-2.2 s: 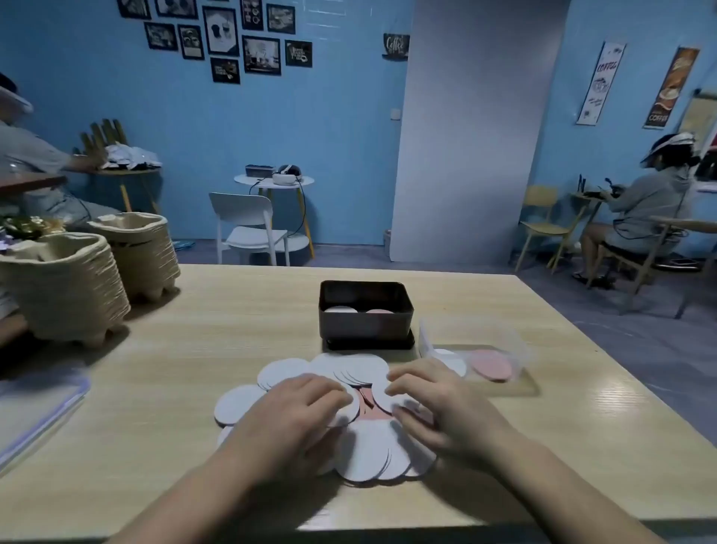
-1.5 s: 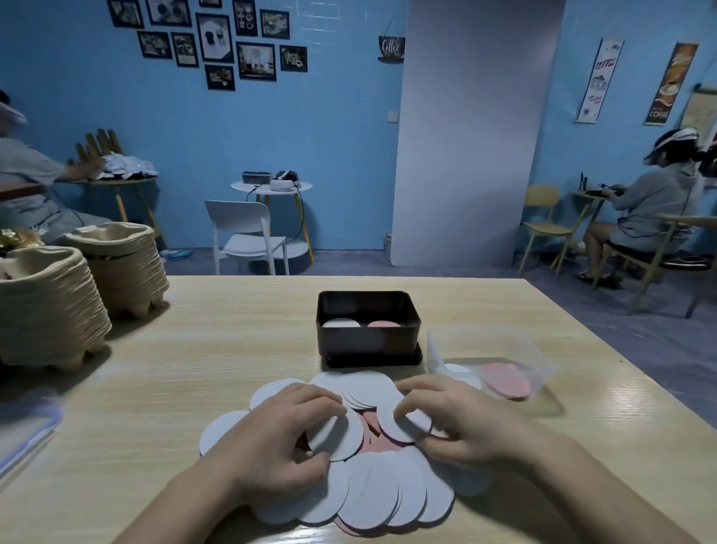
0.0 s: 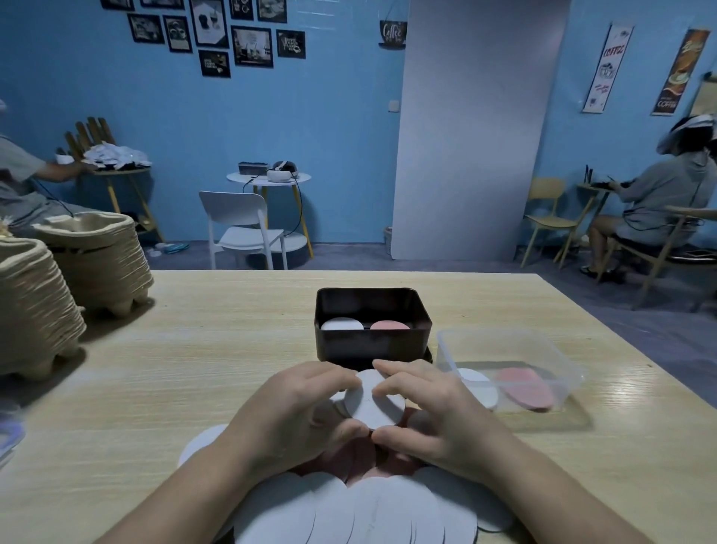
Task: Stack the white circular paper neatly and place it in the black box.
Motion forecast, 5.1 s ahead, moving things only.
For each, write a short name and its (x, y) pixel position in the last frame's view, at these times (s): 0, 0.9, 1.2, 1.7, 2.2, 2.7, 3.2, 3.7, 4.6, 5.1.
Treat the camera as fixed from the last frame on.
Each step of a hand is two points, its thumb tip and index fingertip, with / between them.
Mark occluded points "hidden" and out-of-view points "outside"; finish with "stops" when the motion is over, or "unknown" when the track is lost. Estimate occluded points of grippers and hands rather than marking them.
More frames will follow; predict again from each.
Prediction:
stack of white paper circles: (374, 399) (398, 389) (395, 385) (390, 391) (393, 387) (378, 391) (376, 387) (378, 385) (393, 378) (389, 380)
small bunch of white paper circles: hidden hidden hidden (350, 401) (333, 388) (359, 391) hidden hidden hidden hidden
left hand: (366, 428)/(355, 392) (352, 411)/(351, 401) (368, 428)/(345, 405) (370, 424)/(359, 391) (334, 409)/(328, 378) (359, 419)/(342, 397) (354, 410)/(349, 392) (363, 410)/(359, 387) (358, 415)/(357, 392) (359, 420)/(340, 402)
right hand: (374, 433)/(379, 399) (392, 415)/(402, 394) (389, 411)/(398, 390) (386, 417)/(393, 394) (388, 414)/(397, 392) (376, 426)/(381, 385) (375, 417)/(384, 390) (373, 413)/(388, 389) (393, 400)/(405, 390) (388, 403)/(399, 391)

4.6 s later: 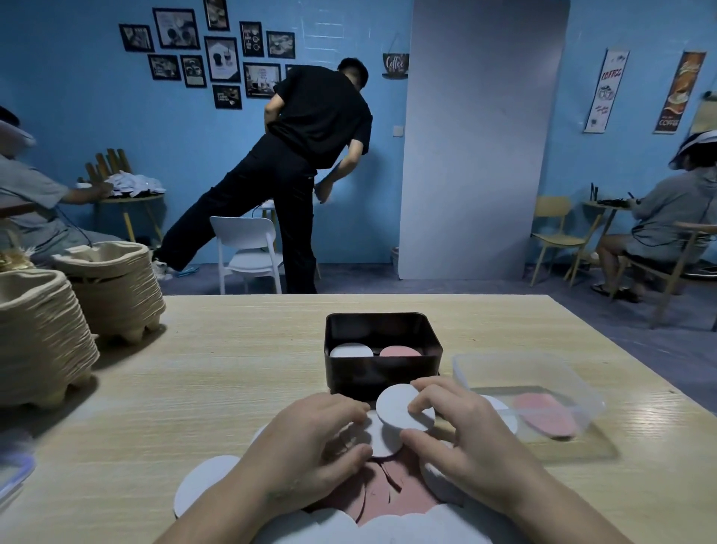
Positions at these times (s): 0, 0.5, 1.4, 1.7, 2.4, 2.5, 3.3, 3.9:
stack of white paper circles: (404, 408) (401, 410) (381, 420) (385, 416) (387, 419) (387, 424) (400, 412) (384, 418)
left hand: (370, 447)/(368, 423) (370, 453)/(351, 433) (384, 457)/(366, 415) (374, 445)/(365, 407) (380, 442)/(362, 424) (376, 448)/(364, 430) (352, 453)/(346, 423) (372, 455)/(360, 427)
right hand: (405, 432)/(417, 421) (400, 434)/(412, 421) (385, 451)/(393, 422) (391, 448)/(397, 423) (388, 453)/(399, 428) (387, 460)/(399, 434) (397, 449)/(419, 432) (387, 455)/(402, 433)

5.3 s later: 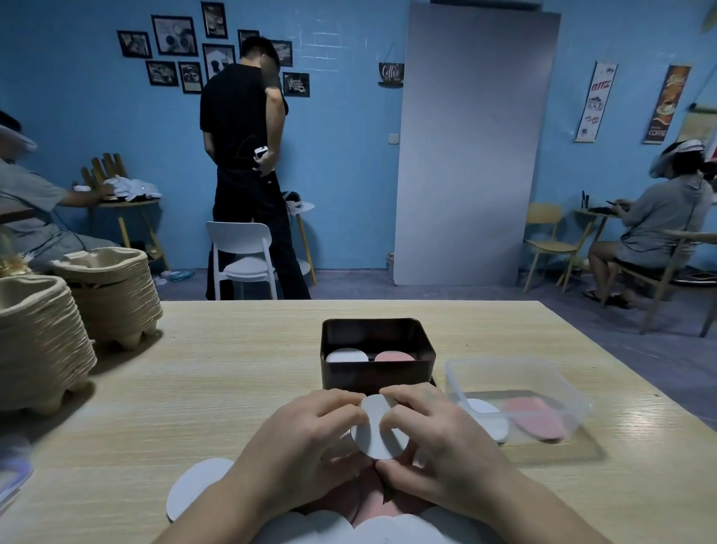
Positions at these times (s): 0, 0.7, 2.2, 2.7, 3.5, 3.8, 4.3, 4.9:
stack of white paper circles: (380, 426) (372, 327) (346, 355) stops
stack of white paper circles: hidden (334, 439) (333, 440) (339, 432) (360, 433) (369, 430) (379, 422) (360, 427)
left hand: (366, 458)/(361, 431) (336, 387)/(339, 356) (333, 462)/(333, 424) (339, 462)/(337, 407) (352, 468)/(349, 404) (335, 466)/(334, 423) (325, 455)/(320, 414) (357, 465)/(346, 431)
right hand: (380, 463)/(392, 437) (368, 342)/(383, 330) (366, 438)/(368, 428) (364, 461)/(366, 433) (364, 467)/(373, 441) (371, 465)/(380, 438) (381, 452)/(391, 433) (362, 463)/(367, 428)

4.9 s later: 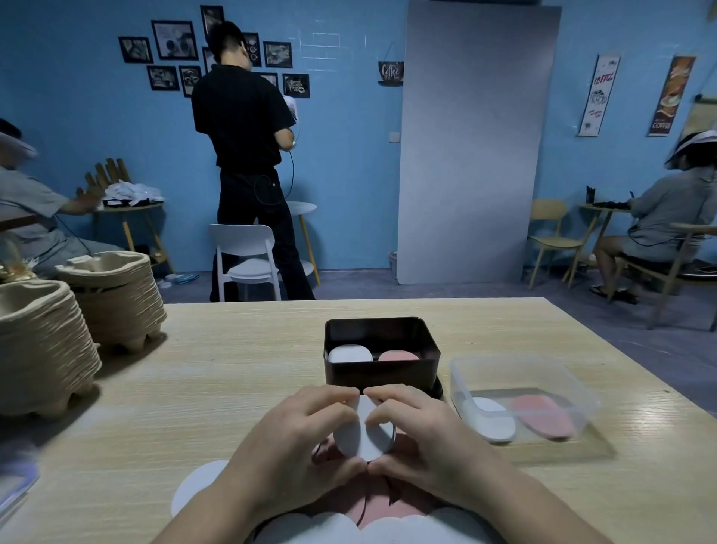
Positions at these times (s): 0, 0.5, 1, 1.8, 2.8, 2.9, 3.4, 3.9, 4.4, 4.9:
small bunch of white paper circles: hidden hidden hidden hidden hidden hidden hidden (297, 441) (295, 437) (347, 430)
small bunch of white paper circles: hidden hidden (306, 443) (313, 426) hidden hidden hidden hidden hidden hidden
left hand: (363, 465)/(351, 432) (356, 446)/(348, 418) (345, 458)/(343, 419) (320, 455)/(323, 407) (356, 453)/(346, 431) (358, 454)/(348, 429) (356, 451)/(347, 432) (332, 446)/(330, 416) (304, 458)/(308, 418) (355, 463)/(348, 430)
right hand: (368, 464)/(372, 428) (369, 460)/(379, 426) (370, 466)/(384, 437) (369, 470)/(382, 436) (366, 460)/(381, 420) (367, 459)/(382, 424) (370, 457)/(381, 429) (373, 467)/(389, 438) (372, 470)/(386, 441) (365, 467)/(376, 433)

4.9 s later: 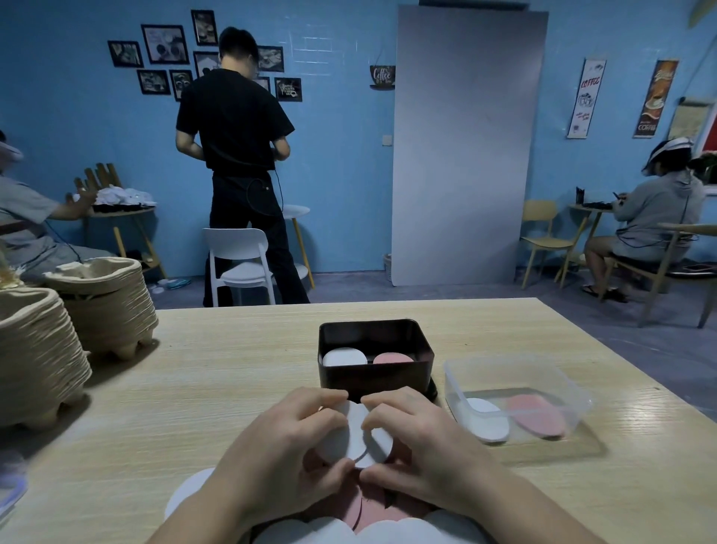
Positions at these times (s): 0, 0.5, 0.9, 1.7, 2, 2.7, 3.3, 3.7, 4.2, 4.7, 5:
stack of white paper circles: (367, 436) (364, 424) (366, 426) (360, 425) (362, 356) (344, 353) stops
left hand: (350, 467)/(343, 434) (344, 455)/(342, 417) (352, 457)/(346, 422) (344, 457)/(338, 416) (323, 377)/(325, 356) (321, 399)/(326, 358) (318, 398)/(326, 349) (274, 433)/(279, 410) (260, 475)/(269, 431) stops
right hand: (360, 470)/(371, 437) (365, 461)/(386, 438) (362, 463)/(376, 430) (361, 456)/(367, 430) (363, 382)/(372, 362) (335, 365)/(353, 353) (338, 351)/(360, 343) (336, 406)/(341, 411) (305, 463)/(293, 435) (304, 470)/(300, 449) (303, 472)/(301, 450)

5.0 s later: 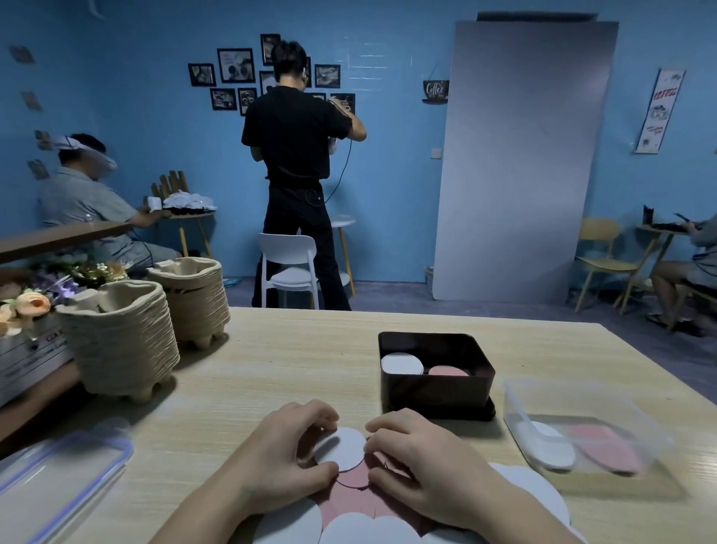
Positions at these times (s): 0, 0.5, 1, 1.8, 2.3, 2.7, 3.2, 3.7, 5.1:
stack of white paper circles: (339, 449) (353, 459) (356, 457) (364, 443) (353, 456) (350, 464) (338, 471) (347, 461) (336, 448)
small bunch of white paper circles: hidden hidden hidden hidden (287, 483) (287, 483) (285, 481) (288, 479) (332, 449)
left hand: (332, 467)/(337, 425) (346, 473)/(344, 430) (342, 473)/(344, 426) (345, 466)/(346, 433) (283, 460)/(287, 448) (276, 494)/(285, 450) (260, 512)/(290, 449) (279, 507)/(292, 437) (320, 470)/(314, 426)
right hand: (370, 470)/(366, 450) (358, 483)/(375, 458) (361, 482)/(375, 454) (361, 481)/(374, 445) (348, 494)/(355, 452) (341, 495)/(336, 441) (332, 503)/(327, 443) (342, 492)/(338, 436) (336, 486)/(345, 447)

